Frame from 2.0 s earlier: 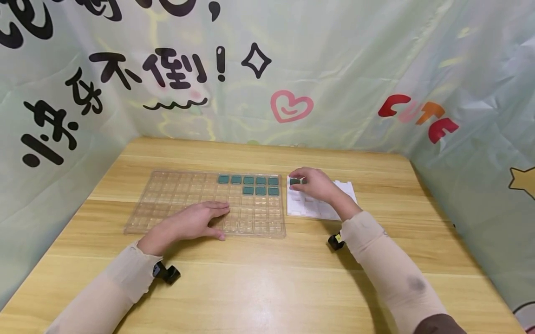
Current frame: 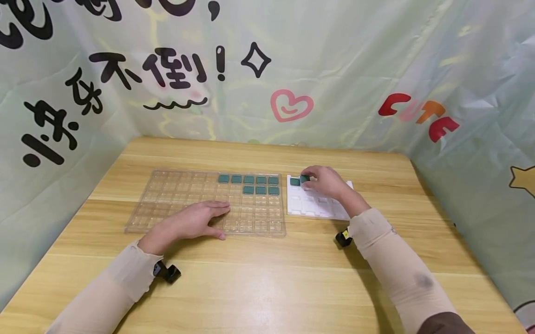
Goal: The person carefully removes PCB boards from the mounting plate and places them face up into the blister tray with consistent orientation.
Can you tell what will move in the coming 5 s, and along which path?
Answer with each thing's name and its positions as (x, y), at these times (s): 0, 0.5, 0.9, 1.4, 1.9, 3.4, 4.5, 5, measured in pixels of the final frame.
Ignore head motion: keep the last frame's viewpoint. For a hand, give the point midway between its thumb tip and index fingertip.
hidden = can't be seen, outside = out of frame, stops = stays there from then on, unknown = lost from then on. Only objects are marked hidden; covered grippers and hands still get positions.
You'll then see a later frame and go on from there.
small green square PCB: (305, 179) (291, 179) (281, 181) (270, 183) (257, 185) (236, 187) stops
right hand: (306, 180) (292, 180) (282, 183) (269, 185) (256, 187) (237, 187) (257, 184) (271, 184)

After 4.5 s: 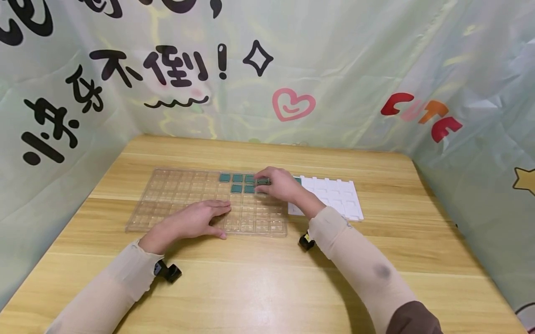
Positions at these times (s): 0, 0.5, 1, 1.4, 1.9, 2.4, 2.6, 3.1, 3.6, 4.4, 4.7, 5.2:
small green square PCB: (298, 181) (298, 181) (298, 181) (298, 181) (298, 181) (296, 180) (296, 181) (297, 177) (277, 171) (253, 177) (243, 178) (232, 180)
right hand: (258, 184) (272, 183) (285, 182) (295, 181) (301, 180) (299, 180) (298, 181) (298, 178) (278, 174) (250, 179) (241, 179) (231, 183)

